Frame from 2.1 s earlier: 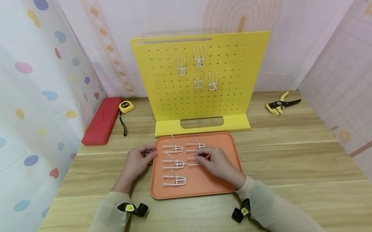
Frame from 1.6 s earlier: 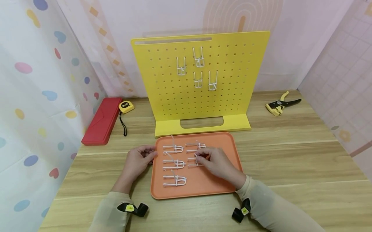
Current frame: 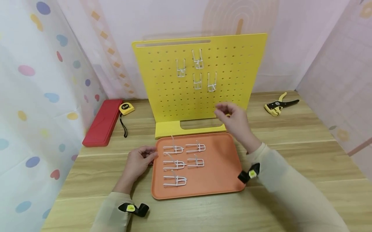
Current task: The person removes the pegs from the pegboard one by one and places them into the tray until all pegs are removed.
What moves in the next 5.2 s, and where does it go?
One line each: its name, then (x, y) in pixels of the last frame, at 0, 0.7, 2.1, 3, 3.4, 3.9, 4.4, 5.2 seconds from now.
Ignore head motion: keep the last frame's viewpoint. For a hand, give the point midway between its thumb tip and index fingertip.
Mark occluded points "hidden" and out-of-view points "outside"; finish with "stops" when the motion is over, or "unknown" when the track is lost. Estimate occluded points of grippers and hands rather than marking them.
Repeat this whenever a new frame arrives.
white wire peg hook: (212, 84) (212, 84) (213, 86) (210, 121) (203, 162) (199, 174) (199, 177) (199, 178)
right hand: (205, 110) (203, 87) (204, 92) (204, 118) (198, 158) (190, 170) (192, 173) (192, 176)

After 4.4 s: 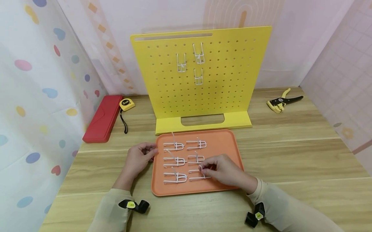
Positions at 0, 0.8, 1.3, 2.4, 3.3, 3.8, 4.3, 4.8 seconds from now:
white wire peg hook: (199, 78) (199, 78) (199, 78) (199, 78) (198, 78) (198, 78) (202, 81) (212, 108)
right hand: (192, 170) (193, 173) (193, 173) (199, 105) (189, 80) (189, 79) (193, 84) (208, 110)

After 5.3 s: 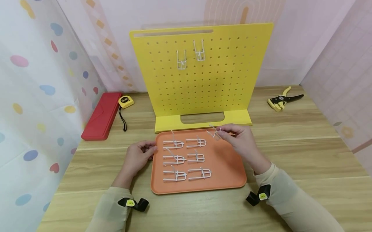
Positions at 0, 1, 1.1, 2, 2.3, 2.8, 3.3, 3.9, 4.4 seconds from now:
white wire peg hook: (214, 132) (218, 140) stops
right hand: (209, 131) (208, 135) (208, 134) (206, 135) (206, 135) (206, 135) (210, 128) (209, 97) (192, 60)

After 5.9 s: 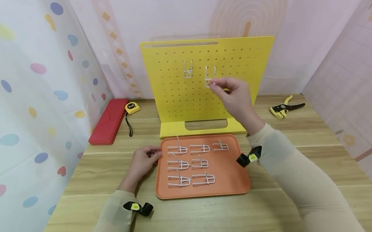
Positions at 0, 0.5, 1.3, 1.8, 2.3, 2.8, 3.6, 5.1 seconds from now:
white wire peg hook: (210, 78) (226, 120) (221, 151) (222, 159) stops
right hand: (201, 85) (220, 125) (216, 151) (213, 155) (213, 155) (213, 155) (213, 155) (192, 82)

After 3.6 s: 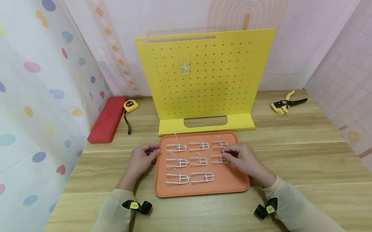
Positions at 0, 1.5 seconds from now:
right hand: (212, 153) (189, 79)

